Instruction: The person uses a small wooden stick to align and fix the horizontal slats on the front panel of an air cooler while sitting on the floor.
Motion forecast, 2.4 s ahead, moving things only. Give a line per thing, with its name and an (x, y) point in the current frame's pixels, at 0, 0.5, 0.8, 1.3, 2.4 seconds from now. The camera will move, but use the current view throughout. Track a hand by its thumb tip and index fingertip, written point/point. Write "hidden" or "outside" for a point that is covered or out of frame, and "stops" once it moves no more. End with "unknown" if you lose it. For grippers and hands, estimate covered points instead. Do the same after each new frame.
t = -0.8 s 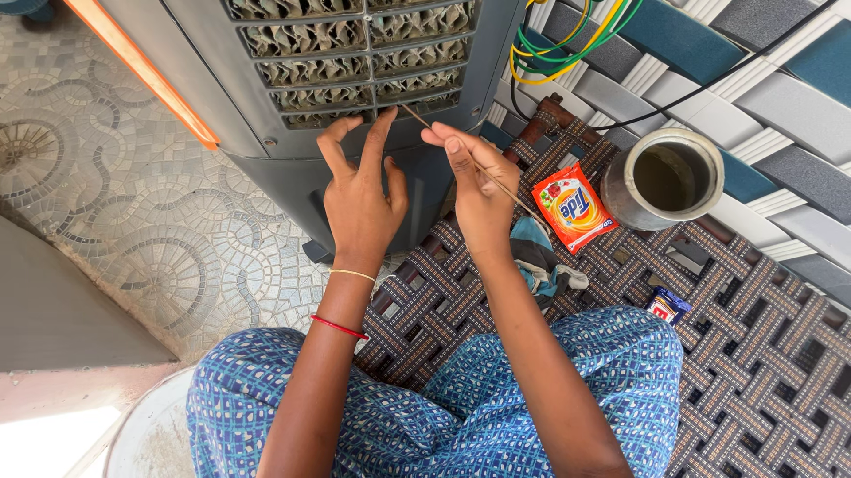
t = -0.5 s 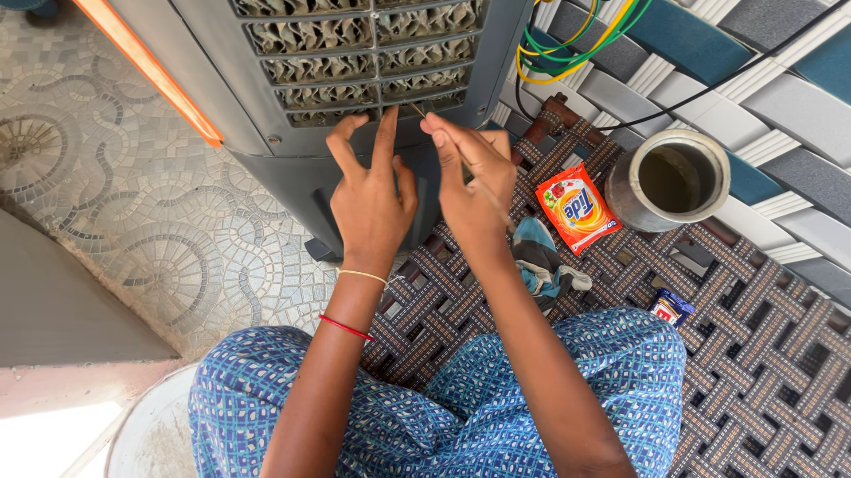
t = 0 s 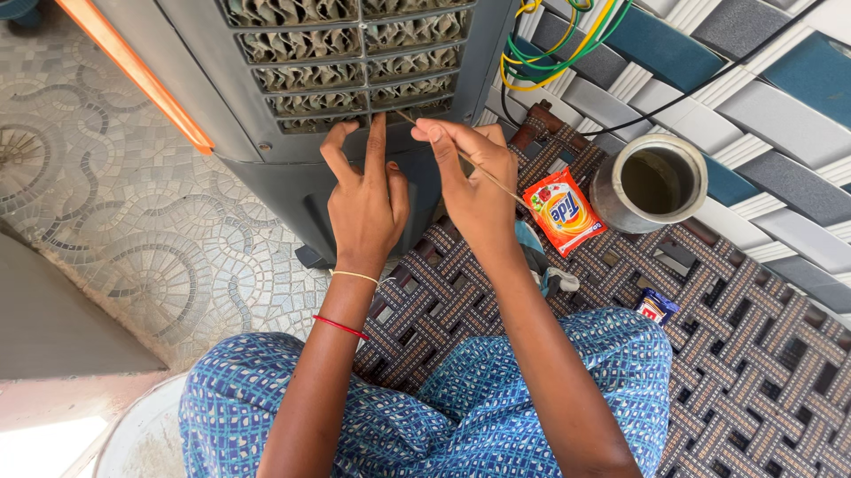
thin wooden stick: (465, 158) (463, 159) (466, 152) (457, 159) (445, 164)
left hand: (390, 167)/(377, 112) (382, 172)/(384, 131) (382, 172)/(383, 133) (379, 177)/(380, 132) (375, 178)/(375, 129)
right hand: (428, 132)/(421, 121) (421, 128)/(416, 116) (426, 127)/(419, 115) (415, 130)/(410, 117) (403, 131)/(400, 119)

